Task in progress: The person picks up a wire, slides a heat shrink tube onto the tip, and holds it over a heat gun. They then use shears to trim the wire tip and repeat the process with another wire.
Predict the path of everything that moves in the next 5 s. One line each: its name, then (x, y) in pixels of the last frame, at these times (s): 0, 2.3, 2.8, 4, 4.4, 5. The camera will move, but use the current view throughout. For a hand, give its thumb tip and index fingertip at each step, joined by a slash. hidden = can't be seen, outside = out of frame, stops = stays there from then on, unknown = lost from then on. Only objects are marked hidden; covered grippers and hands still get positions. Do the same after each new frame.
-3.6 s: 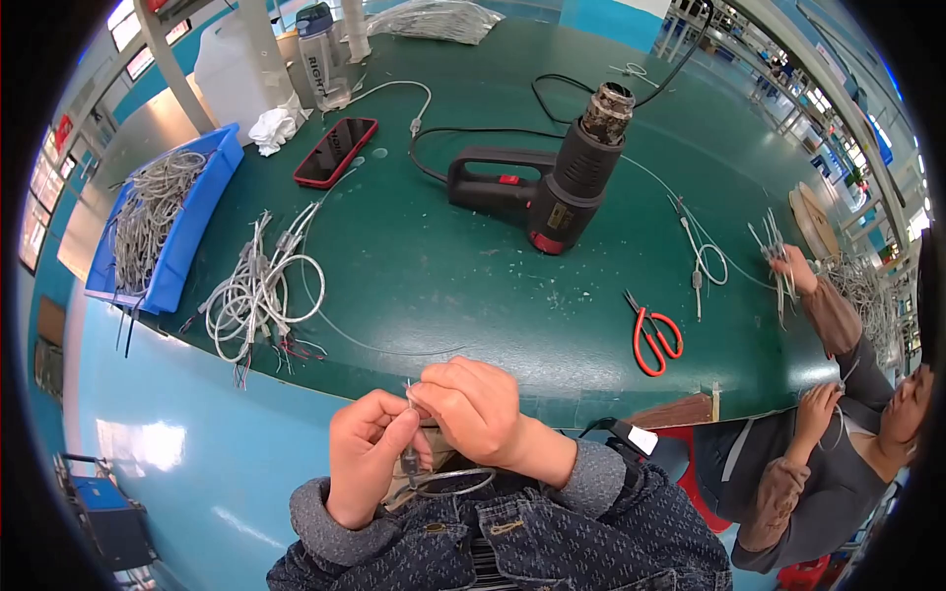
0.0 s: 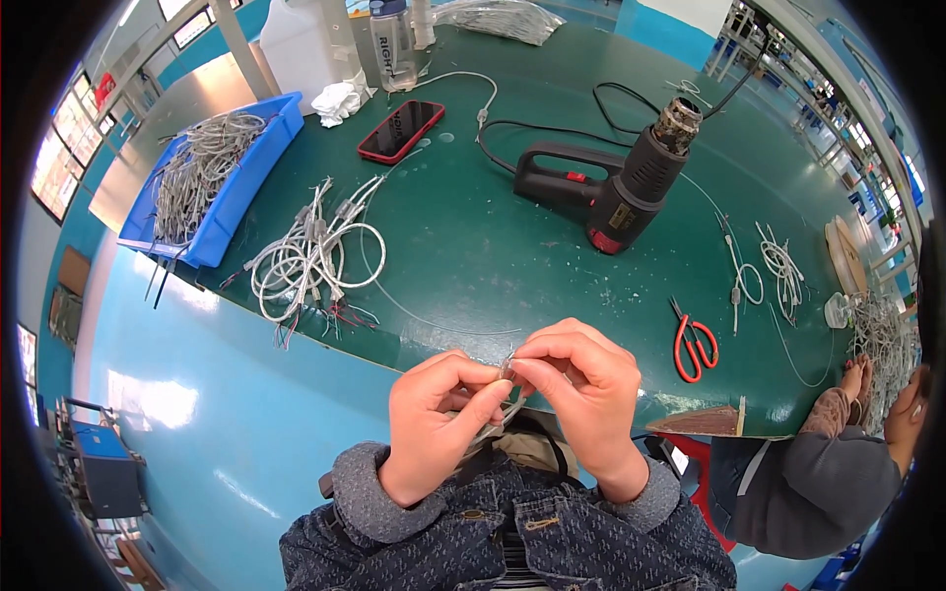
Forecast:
grey cable with connector: (485, 428) (503, 409) (503, 405) (502, 437) (504, 412) (496, 406)
left hand: (499, 386)/(500, 381) (500, 386)/(505, 393) (501, 383)/(507, 391) (492, 378)/(506, 390) (490, 368)/(499, 366) (504, 378)/(496, 372)

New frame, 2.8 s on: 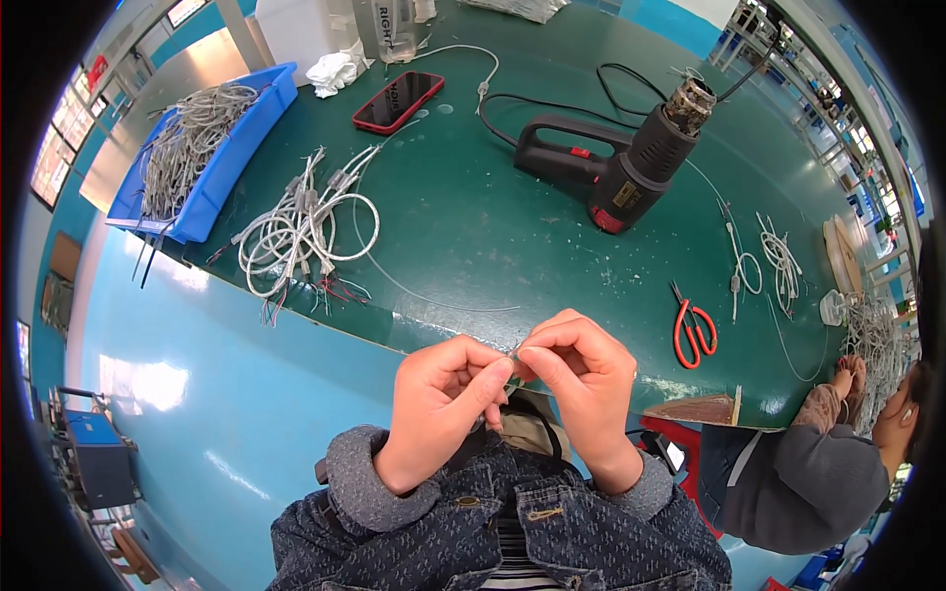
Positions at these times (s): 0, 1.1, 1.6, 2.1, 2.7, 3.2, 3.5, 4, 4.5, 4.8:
grey cable with connector: (503, 387) (500, 421) (502, 393) (493, 387) (493, 399) (495, 403) (493, 405) (508, 392) (493, 395) (490, 388)
red-handled shears: (690, 327) (690, 327) (690, 327) (690, 327) (681, 328) (672, 328) (663, 327) (582, 382) (541, 374) (540, 376)
left hand: (501, 364)/(507, 372) (491, 358)/(506, 371) (489, 347)/(498, 345) (502, 358)/(495, 352) (501, 352)/(492, 352) (478, 358)/(470, 361) (480, 356)/(471, 359) (500, 338)/(492, 340) (498, 345)/(502, 339) (498, 347)/(501, 338)
right hand: (526, 348)/(525, 345) (530, 348)/(522, 334) (527, 341)/(532, 338) (514, 342)/(515, 349) (703, 336)/(702, 316) (694, 343)/(689, 315) (677, 340)/(677, 307) (550, 384)/(563, 344) (513, 377)/(528, 334) (519, 377)/(530, 333)

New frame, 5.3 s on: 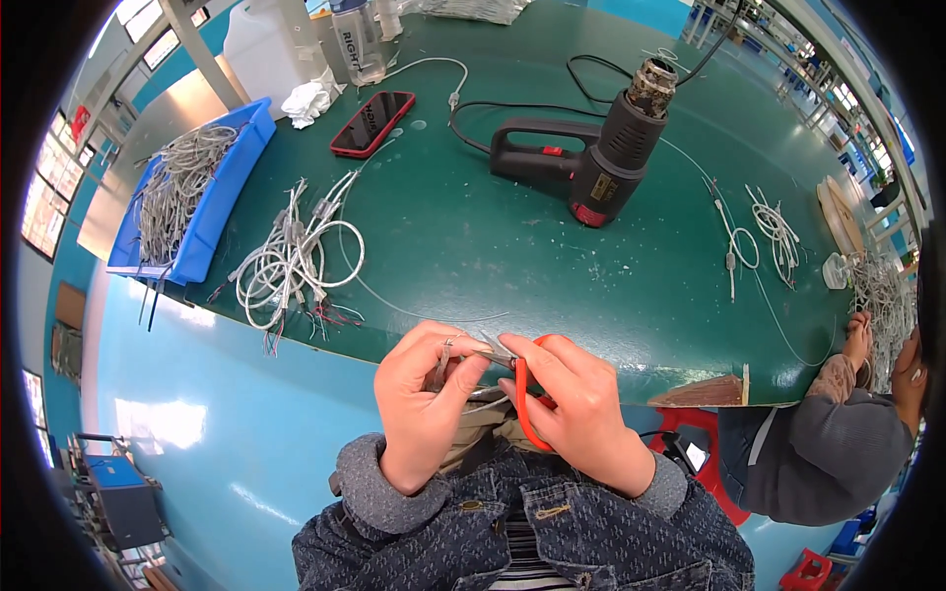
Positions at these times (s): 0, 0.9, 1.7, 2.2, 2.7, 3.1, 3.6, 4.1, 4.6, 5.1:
grey cable with connector: (485, 397) (492, 402) (500, 415) (498, 399) (492, 398) (491, 399) (483, 391) (489, 402) (479, 418) (522, 113)
red-handled shears: (525, 386) (600, 319) (658, 299) stops
left hand: (482, 358)/(481, 347) (482, 359)/(480, 355) (499, 357)/(503, 356) (470, 346)/(479, 342) (476, 355)/(482, 359) stops
right hand: (511, 384)/(512, 340) (596, 327)/(603, 289) (516, 362)/(515, 349) (529, 342)/(526, 331) (517, 345)/(510, 334) (515, 349)/(508, 338) (516, 355)/(514, 347) (517, 354)/(519, 343) (571, 321)/(562, 311) (635, 289)/(629, 280)

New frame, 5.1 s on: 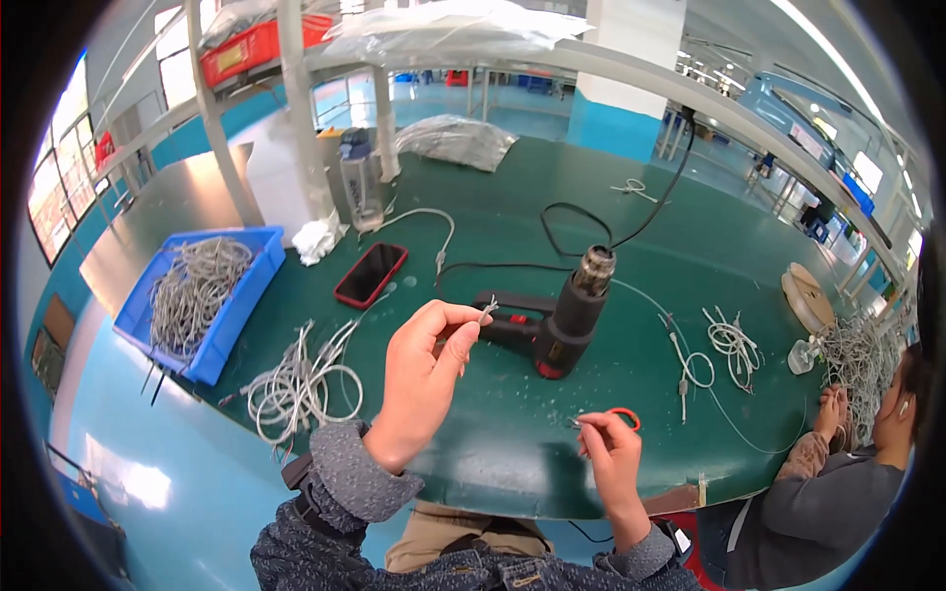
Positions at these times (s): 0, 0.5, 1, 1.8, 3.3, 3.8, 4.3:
grey cable with connector: (485, 313) (473, 255) (475, 254) (451, 260) (475, 229) (473, 229) (506, 232)
left hand: (474, 325)/(479, 323) (544, 266)/(544, 261) (581, 307)/(583, 295) (583, 325)/(594, 303) (568, 264)/(568, 256) stops
right hand: (585, 428)/(579, 421) (571, 440)/(565, 433) (655, 352)/(645, 294) (611, 362)/(611, 298) (554, 413)/(562, 376) stops

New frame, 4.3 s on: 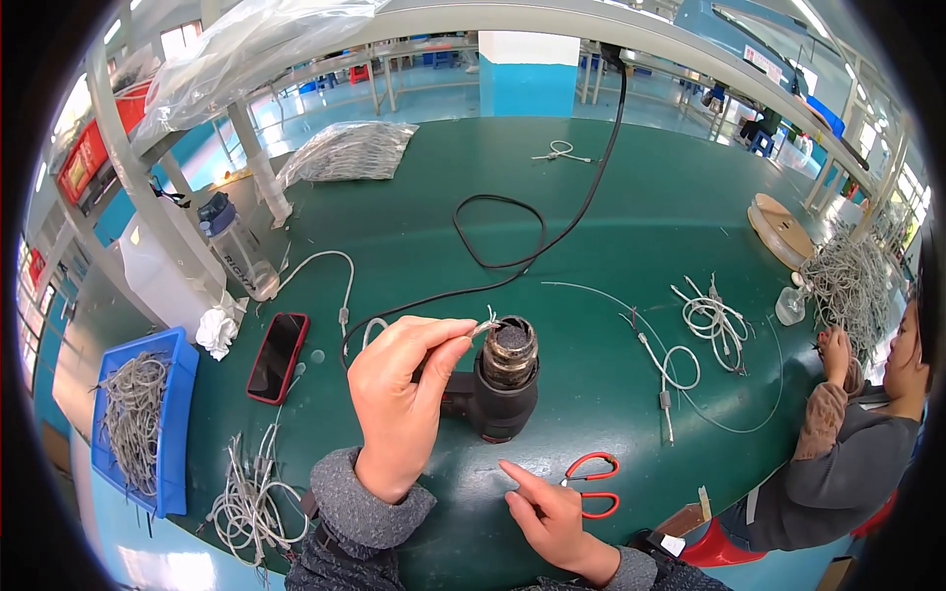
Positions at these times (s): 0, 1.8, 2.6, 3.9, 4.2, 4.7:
grey cable with connector: (371, 325) (350, 326) (418, 504) outside stops
left hand: (463, 343)/(465, 327) (465, 342)/(463, 333) (383, 434)/(392, 415) (448, 578)/(452, 574) stops
right hand: (509, 496)/(505, 459) (505, 496)/(499, 461) (508, 482)/(500, 452) (487, 542)/(490, 559) stops

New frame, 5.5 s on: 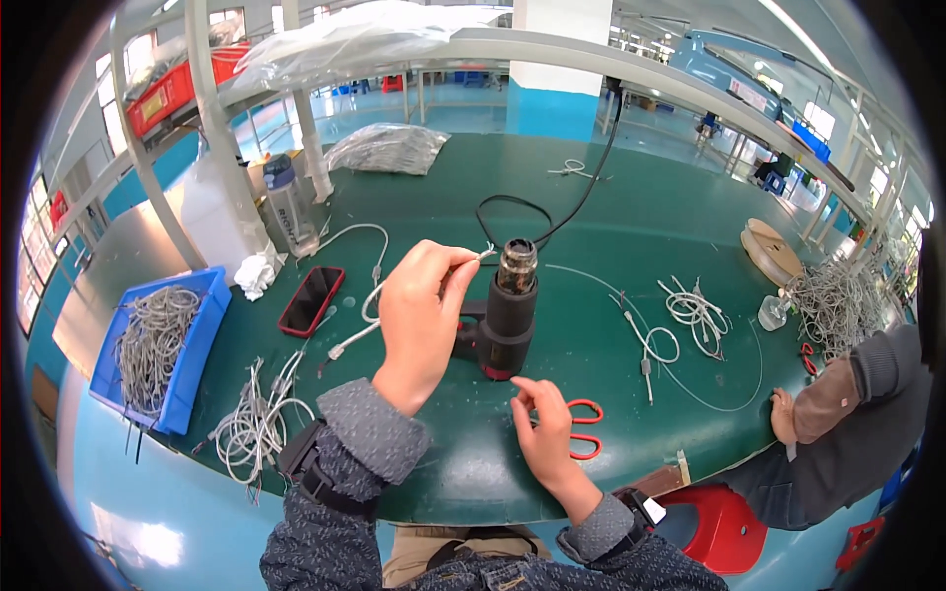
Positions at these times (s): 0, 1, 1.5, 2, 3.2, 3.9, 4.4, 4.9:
grey cable with connector: (370, 310) (367, 418) (286, 419) hidden hidden hidden hidden hidden
grey cable with connector: (652, 344) (652, 344) (652, 344) (652, 344) (485, 570) (482, 540) (492, 536) (520, 558)
left hand: (471, 269)/(467, 264) (355, 366)/(364, 343) (271, 404)/(264, 381) (394, 473)/(393, 451) (490, 548)/(495, 536) (469, 504)/(473, 507) (439, 493)/(441, 479) (440, 502)/(435, 494)
right hand: (521, 400)/(520, 381) (516, 412)/(511, 391) (511, 413)/(505, 392) (515, 414)/(517, 406) (465, 514)/(464, 511) (468, 498)/(452, 484) (466, 500)/(466, 500) (455, 507)/(466, 503)

